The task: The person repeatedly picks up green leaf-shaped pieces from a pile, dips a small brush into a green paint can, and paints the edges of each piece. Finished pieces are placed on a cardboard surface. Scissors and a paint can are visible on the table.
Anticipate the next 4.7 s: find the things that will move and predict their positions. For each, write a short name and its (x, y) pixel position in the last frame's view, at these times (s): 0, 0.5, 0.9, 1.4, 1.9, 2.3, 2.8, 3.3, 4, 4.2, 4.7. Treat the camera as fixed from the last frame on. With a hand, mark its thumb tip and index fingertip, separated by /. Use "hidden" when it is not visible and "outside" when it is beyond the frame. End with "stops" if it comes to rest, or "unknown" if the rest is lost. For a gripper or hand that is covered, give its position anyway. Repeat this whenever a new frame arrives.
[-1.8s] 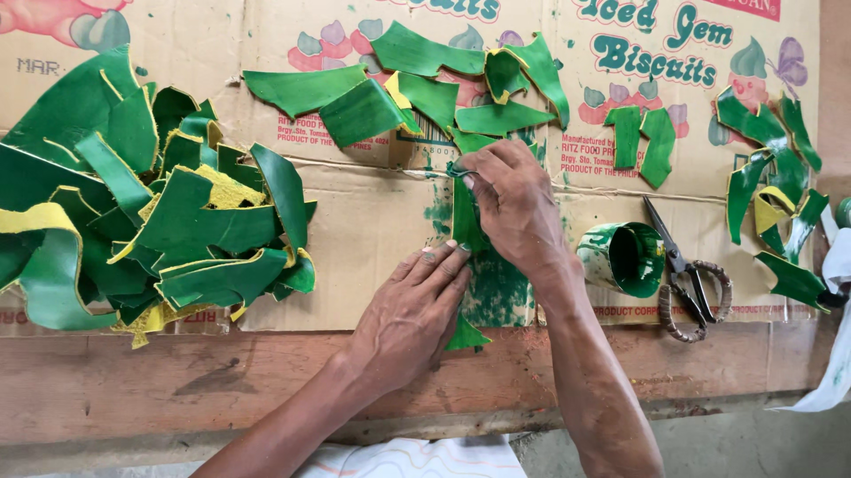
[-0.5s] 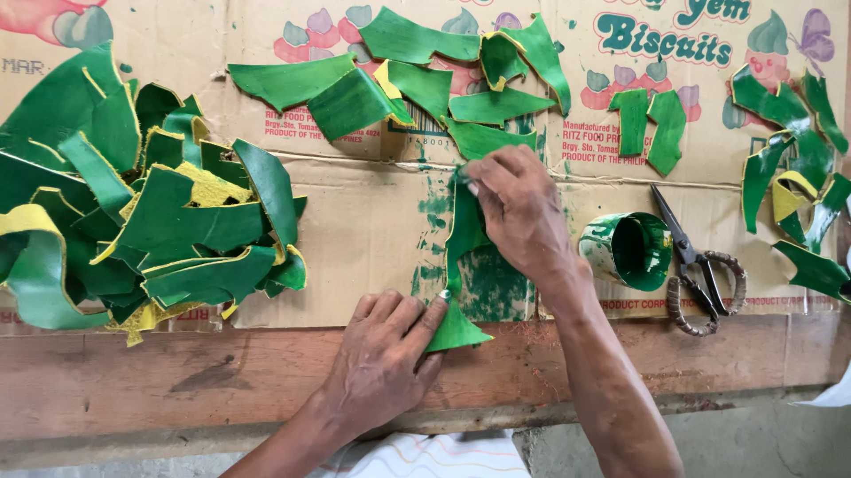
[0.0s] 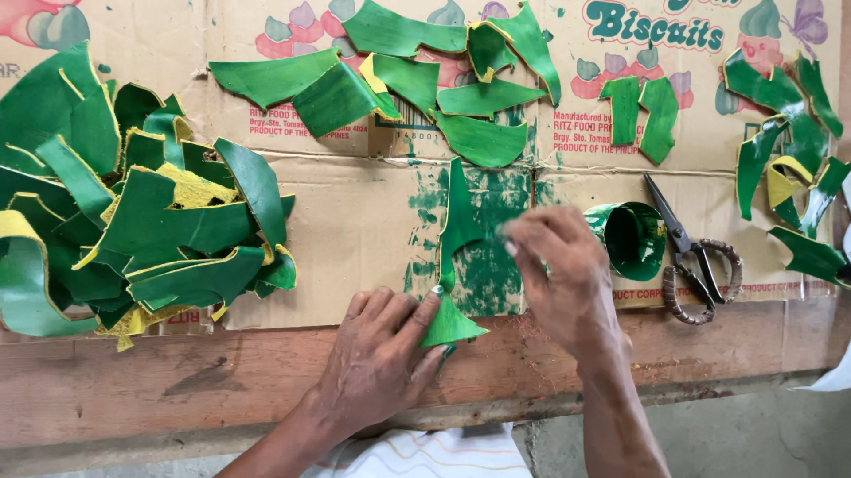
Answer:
long green leather piece with triangular end: (449, 252) (451, 246) (456, 234) (451, 325) (465, 286) (455, 265) (454, 242) (462, 249) (471, 245) stops
small paint-soaked cloth dauber: (504, 232) (452, 178) (445, 263) (454, 294) (457, 268) (456, 276) (452, 258) (458, 336) (543, 259) (505, 235) (505, 241)
left hand: (439, 353)/(433, 296) (437, 352)/(433, 300) (443, 354)/(435, 305) (449, 259)/(519, 216) (443, 235)/(503, 174) (427, 227)/(484, 165) (422, 190)/(488, 131) (431, 189)/(470, 168) (425, 207)/(455, 170) (425, 201)/(450, 164) (435, 188)/(467, 164)
right hand: (510, 243)/(502, 232) (464, 187)/(454, 174) (462, 272)/(450, 255) (476, 308)/(455, 280) (475, 286)/(463, 263) (479, 297)/(460, 271) (482, 271)/(456, 255) (481, 346)/(464, 335) (552, 274)/(549, 257) (513, 250)/(512, 235) (526, 254)/(515, 239)

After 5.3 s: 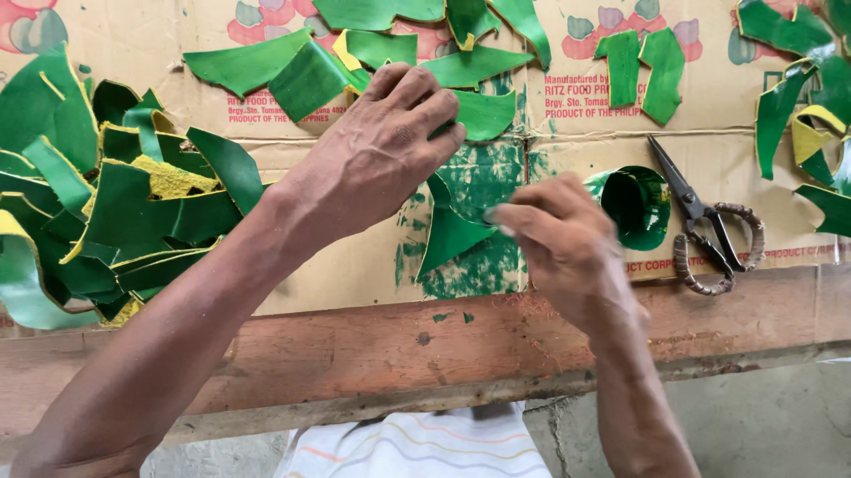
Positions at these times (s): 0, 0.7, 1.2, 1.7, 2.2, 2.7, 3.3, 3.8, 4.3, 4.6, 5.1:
long green leather piece with triangular end: (444, 215) (444, 214) (435, 207) (472, 213) outside (849, 252) (812, 251) (797, 230) stops
small paint-soaked cloth dauber: (492, 216) (478, 222) (439, 222) (478, 312) (700, 417) (791, 380) (815, 374) (800, 370) (797, 357) (799, 374) (803, 388)
scissors with wrapped handles: (695, 212) (695, 212) (695, 212) (695, 212) (695, 212) (695, 212) (695, 212) (672, 226) (670, 238) (672, 258) (636, 277)
left hand: (421, 156)/(451, 133) (425, 152)/(450, 129) (422, 153)/(446, 130) (445, 159)/(478, 130) outside (811, 236)/(846, 206) (754, 200)/(781, 181) (679, 227)/(691, 222) (651, 262)/(697, 241) (628, 336)/(660, 320) (605, 374)/(649, 332)
right hand: (506, 227)/(492, 215) (488, 238)/(482, 220) (460, 230)/(438, 222) (501, 326)/(489, 309) (683, 422)/(738, 421) (770, 398)/(834, 383) (781, 376)/outside (775, 370)/(843, 368) (784, 369)/(835, 360) (788, 385)/(842, 380) (787, 399)/(845, 394)

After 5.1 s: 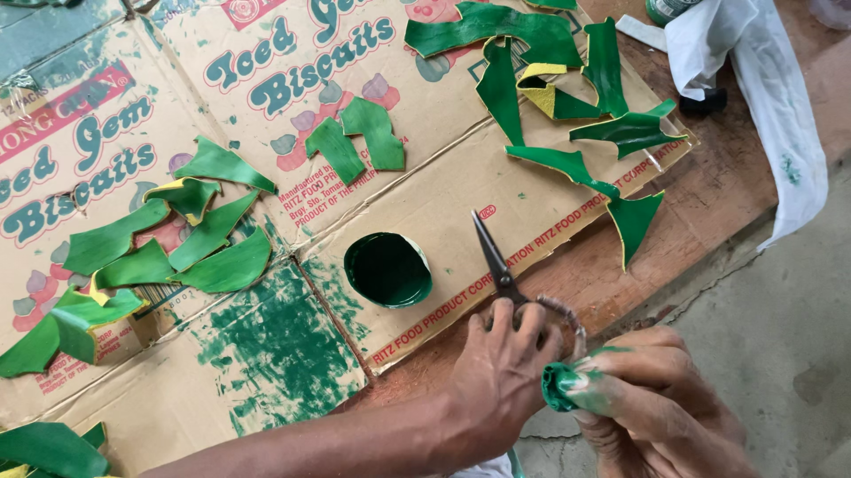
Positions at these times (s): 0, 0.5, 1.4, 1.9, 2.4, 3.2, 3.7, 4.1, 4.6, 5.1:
small paint-soaked cloth dauber: (560, 386) (520, 369) (477, 324) (450, 330) (304, 373) (264, 336) (248, 338) (278, 356) (272, 335) (246, 358)
scissors with wrapped handles: (507, 285) (526, 330) (504, 340) stops
small green leather piece with pointed head: (375, 133) (375, 133) (396, 152) (311, 165) (258, 388) (256, 381) (248, 380) (243, 368) (243, 376) (263, 383)
left hand: (513, 402)/(543, 333) (510, 437)/(554, 402) (386, 162)/(374, 90) (295, 189)/(277, 134) (239, 387)/(225, 349) (293, 426)/(259, 398) (267, 402)/(222, 367) (251, 376)/(230, 352) (248, 384)/(211, 356) (286, 414)/(269, 399)
right hand: (564, 400)/(586, 380) (525, 381)/(544, 357) (484, 330)/(498, 305) (456, 334)/(469, 321) (320, 378)/(298, 372) (282, 341)/(258, 333) (271, 333)/(240, 333) (296, 348)/(274, 348) (290, 341)/(272, 336) (267, 359)/(240, 358)

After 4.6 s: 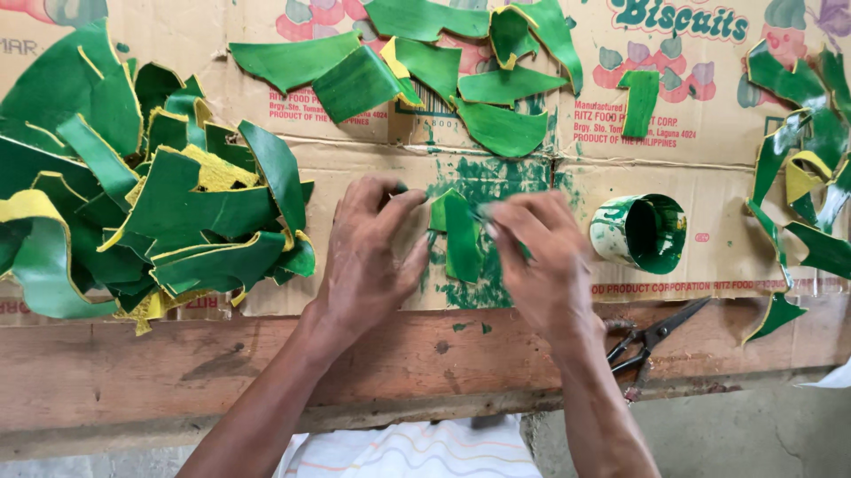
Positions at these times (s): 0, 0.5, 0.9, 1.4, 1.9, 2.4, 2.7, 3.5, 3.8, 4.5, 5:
small paint-soaked cloth dauber: (481, 212) (435, 214) (445, 189) (460, 192) (503, 280) (492, 261) (451, 199) (446, 228) (453, 312) (463, 262) (529, 351)
small green leather piece with pointed head: (459, 235) (449, 250) (451, 238) (454, 238) (461, 232) (459, 235) (457, 239) (447, 224) (455, 233) (456, 228) (473, 244)
left hand: (427, 240)/(421, 192) (446, 289)/(441, 267) (447, 288)/(439, 285) (448, 290)/(436, 293) (449, 289)/(440, 289) (449, 291)/(438, 291) (447, 289)/(437, 291) (444, 288)/(436, 289) (415, 278)/(409, 238) (429, 249)/(400, 152) (453, 246)/(491, 153)
right hand: (493, 229)/(489, 215) (450, 228)/(440, 212) (462, 203)/(451, 187) (471, 200)/(464, 186) (511, 293)/(501, 281) (507, 253)/(495, 244) (472, 209)/(461, 196) (459, 235)/(447, 222) (472, 311)/(454, 297) (472, 269)/(462, 259) (543, 367)/(551, 354)

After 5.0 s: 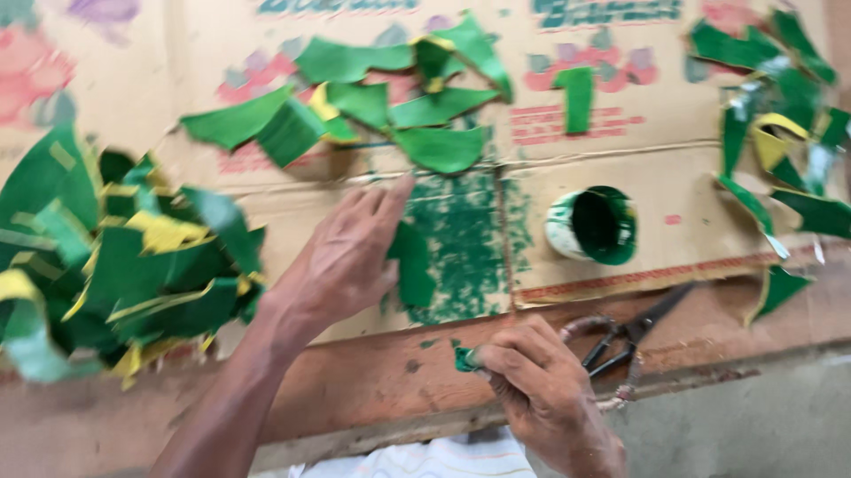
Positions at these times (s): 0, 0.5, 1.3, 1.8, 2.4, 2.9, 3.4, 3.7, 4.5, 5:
small paint-soaked cloth dauber: (465, 358) (554, 358) (763, 285) (637, 246) (597, 220) (632, 207) (443, 231) (423, 220) (400, 237) (393, 228)
small green leather piece with pointed head: (411, 263) (404, 256) (676, 127) stops
small green L-shaped leather piece: (576, 98) (576, 98) (576, 98) (580, 104) (447, 245) (447, 244) (419, 251) (408, 252) (398, 254) (400, 255)
left hand: (388, 268)/(403, 177) (399, 267)/(403, 203) (687, 96)/(726, 60) (572, 104)/(576, 62) (417, 258)/(429, 193) (438, 289)/(441, 201) (386, 249)/(390, 222) (393, 248)/(389, 230) (378, 250)/(368, 241) (358, 242)/(352, 214)
right hand: (485, 372)/(483, 357) (560, 366)/(577, 357) (766, 294)/(795, 279) (656, 267)/(664, 245) (608, 226)/(601, 219) (644, 223)/(646, 201) (455, 239)/(445, 226) (434, 228)/(423, 213) (419, 246)/(405, 233) (408, 235)/(397, 220)

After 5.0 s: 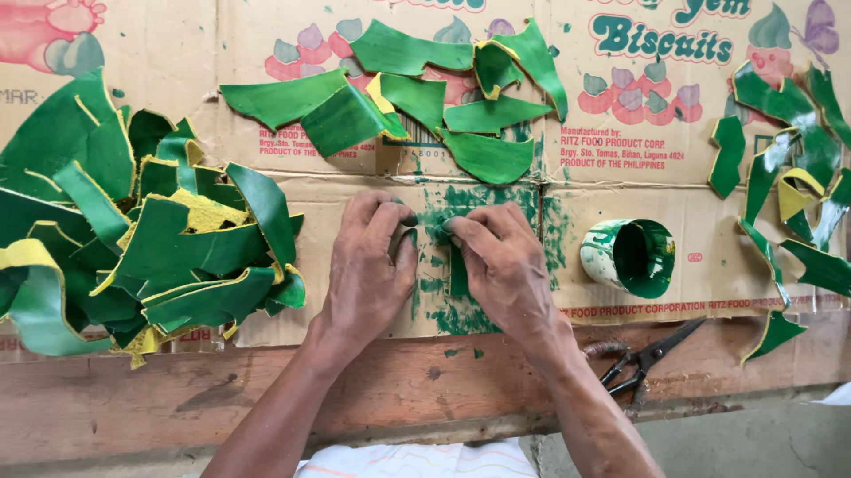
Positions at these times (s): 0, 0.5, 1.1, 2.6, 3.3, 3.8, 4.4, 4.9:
small paint-soaked cloth dauber: (445, 231) (492, 226) (466, 242) (471, 245) (507, 279) (473, 279) (517, 379) (794, 353)
small green L-shaped leather piece: (456, 266) (456, 266) (480, 272) (484, 275) (485, 267) (481, 258) (525, 260) (824, 206)
left hand: (406, 241)/(406, 212) (438, 268)/(439, 226) (439, 261)/(444, 224) (449, 268)/(451, 234) (448, 261)/(453, 229) (447, 259)/(450, 227) (471, 264)/(474, 227) (722, 189)/(750, 158)
right hand: (459, 239)/(451, 223) (500, 237)/(498, 221) (481, 255)/(468, 237) (487, 252)/(480, 240) (513, 286)/(509, 280) (485, 281)/(480, 274) (532, 388)/(543, 376) (796, 359)/(828, 353)

